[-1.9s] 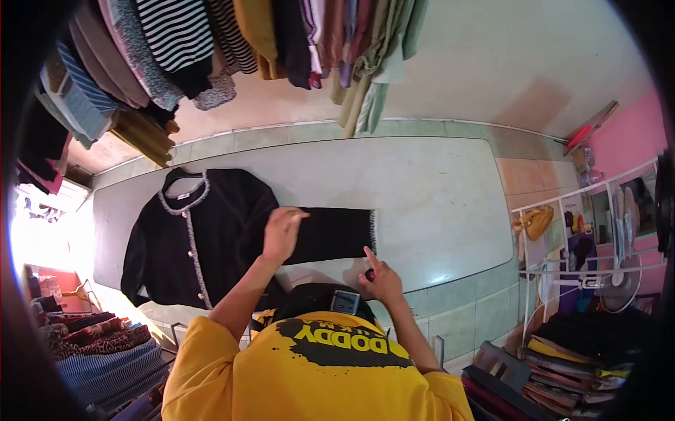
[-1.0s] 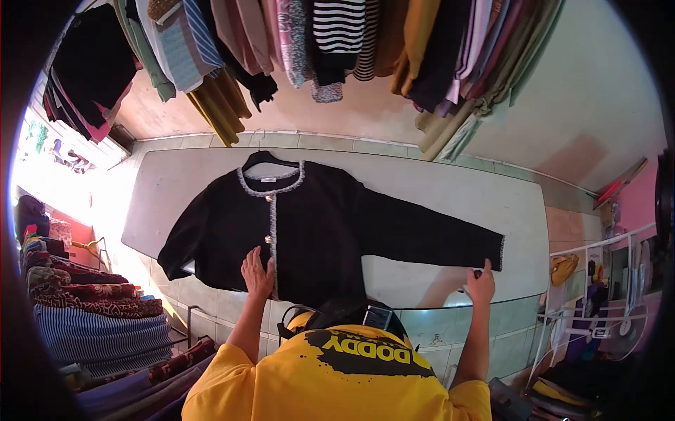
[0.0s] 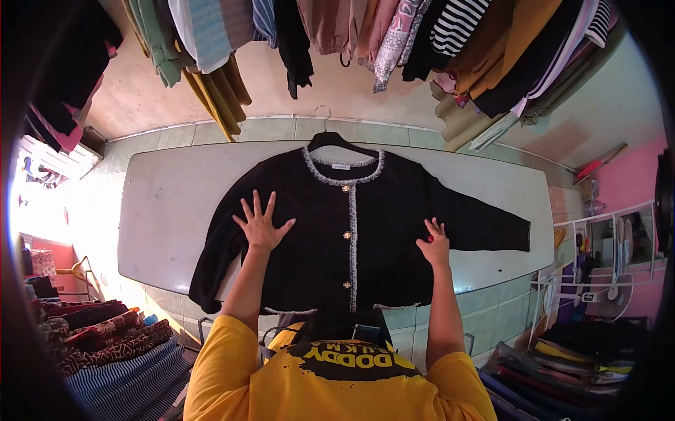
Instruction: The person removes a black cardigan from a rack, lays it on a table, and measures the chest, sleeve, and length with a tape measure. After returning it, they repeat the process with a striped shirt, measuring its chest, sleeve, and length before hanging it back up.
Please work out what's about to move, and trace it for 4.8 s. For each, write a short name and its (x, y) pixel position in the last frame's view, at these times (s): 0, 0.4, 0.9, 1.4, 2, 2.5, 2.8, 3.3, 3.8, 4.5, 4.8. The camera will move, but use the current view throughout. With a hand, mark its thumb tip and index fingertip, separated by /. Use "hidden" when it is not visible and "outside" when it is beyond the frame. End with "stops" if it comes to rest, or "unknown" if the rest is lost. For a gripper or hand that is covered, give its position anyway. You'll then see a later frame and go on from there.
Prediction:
retractable tape measure with black strap: (430, 239) (415, 190) hidden hidden (532, 298) (442, 301) (451, 298) (449, 302) (433, 299) (397, 293) (344, 290)
right hand: (420, 239)/(427, 219) (407, 187)/(410, 184) (375, 154)/(380, 151) (419, 167)/(425, 155) (533, 285)/(542, 281) (434, 297)/(440, 294) (443, 293)/(447, 293) (440, 295)/(445, 295) (423, 270)/(442, 242) (381, 301)/(399, 274) (327, 306)/(337, 280)

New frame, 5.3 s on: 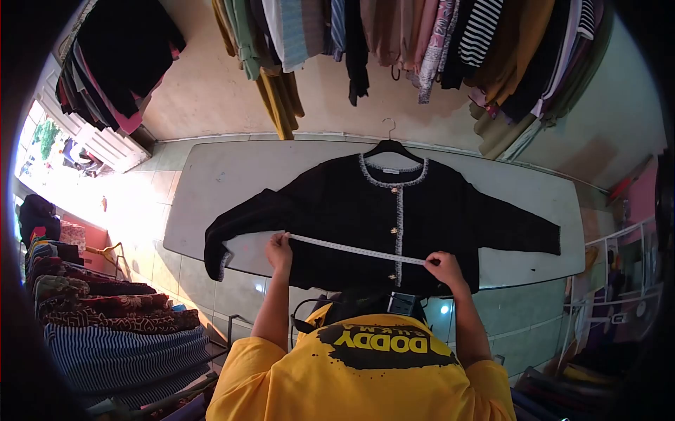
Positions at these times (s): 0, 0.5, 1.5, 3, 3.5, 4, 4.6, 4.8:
black cardigan on hanger: (386, 223) (386, 223) (386, 223) (386, 223) (392, 225) (393, 236) (366, 210) (363, 211)
retractable tape measure with black strap: (433, 262) (456, 257) (486, 252) (485, 250) (473, 305) (489, 303) (431, 196) (434, 218)
left hand: (287, 233)/(285, 236) (285, 230)/(281, 231) (285, 230)/(281, 231) (276, 229)/(283, 233) (310, 184)/(307, 179) (345, 188)/(340, 179) (273, 229)/(261, 228) (268, 230)/(258, 232)
right hand: (425, 262)/(427, 260) (451, 256)/(453, 255) (480, 251)/(479, 250) (477, 259)/(484, 246) (471, 298)/(495, 293) (489, 292)/(488, 296) (422, 197)/(433, 178) (419, 219)/(433, 194)

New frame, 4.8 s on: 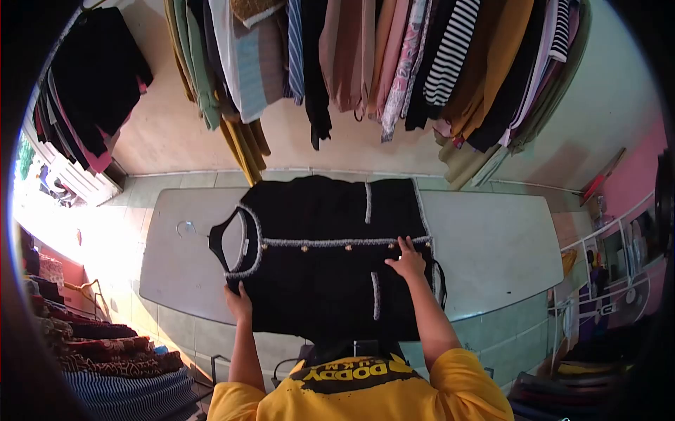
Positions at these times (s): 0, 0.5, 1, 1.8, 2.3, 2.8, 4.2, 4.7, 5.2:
retractable tape measure with black strap: (403, 259) (452, 308) (438, 318) (343, 305) (397, 299) (438, 287) (447, 286) stops
left hand: (239, 282)/(230, 283) (242, 287)/(229, 282) (238, 280)/(232, 272) (308, 296)/(309, 295) (227, 278)/(226, 280) stops
right hand: (388, 262)/(401, 236) (444, 309)/(452, 296) (428, 316)/(433, 302) (334, 306)/(339, 301) (391, 297)/(395, 294) (428, 286)/(431, 283) (441, 283)/(446, 281) stops

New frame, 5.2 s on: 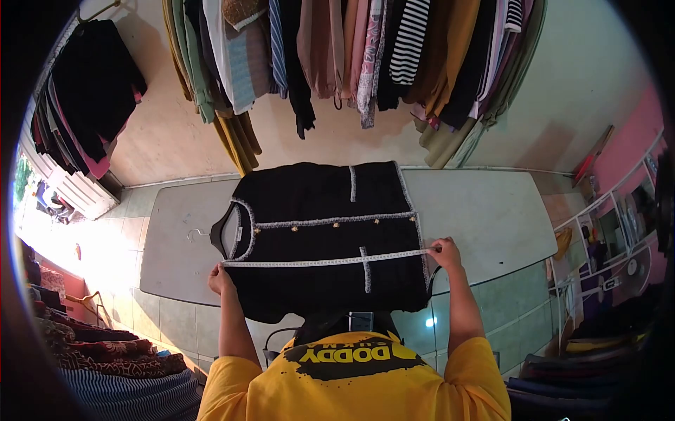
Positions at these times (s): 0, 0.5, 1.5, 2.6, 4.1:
black cardigan on hanger: (325, 236) (325, 236) (325, 236) (306, 233) (346, 239)
retractable tape measure with black strap: (437, 249) (340, 276) (544, 186) (468, 251) hidden
left hand: (220, 260)/(220, 262) (315, 273)/(314, 272) unknown
right hand: (428, 253)/(434, 248) (335, 283)/(337, 266) (545, 171)/(542, 170) (388, 265)/(392, 248) (504, 292)/(509, 272)

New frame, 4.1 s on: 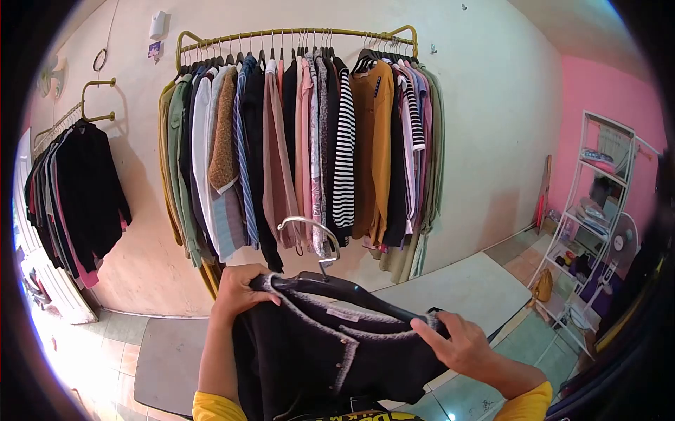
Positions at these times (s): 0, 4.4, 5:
black cardigan on hanger: (327, 353) (376, 183) (376, 183)
striped shirt with black collar on hanger: (344, 153) hidden (404, 293)

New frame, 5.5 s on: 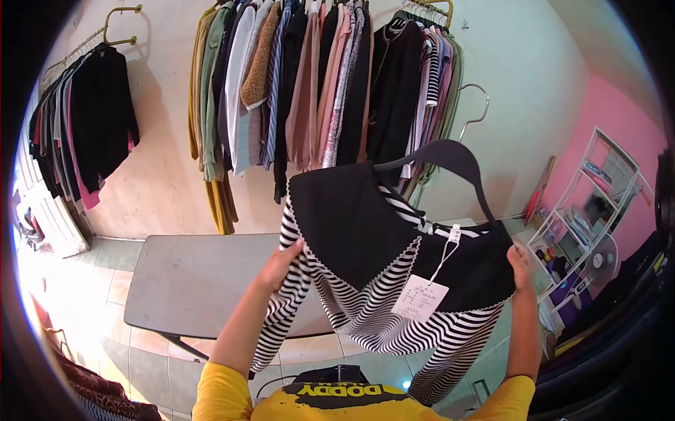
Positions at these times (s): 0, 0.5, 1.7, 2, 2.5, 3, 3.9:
striped shirt with black collar on hanger: (390, 276) (328, 354) (316, 311) (309, 309) (310, 295) (306, 288) (315, 289)
left hand: (301, 244)/(307, 240) (230, 373)/(234, 368) (262, 293)/(251, 287) (252, 289)/(241, 280) (236, 284)/(233, 286) (261, 273)/(251, 259) (262, 303)/(253, 291)
right hand: (506, 248)/(492, 242) (409, 331)/(404, 326) (373, 289)/(378, 279) (369, 282)/(378, 273) (355, 251)/(360, 246) (334, 239)/(340, 235) (414, 283)/(419, 277)

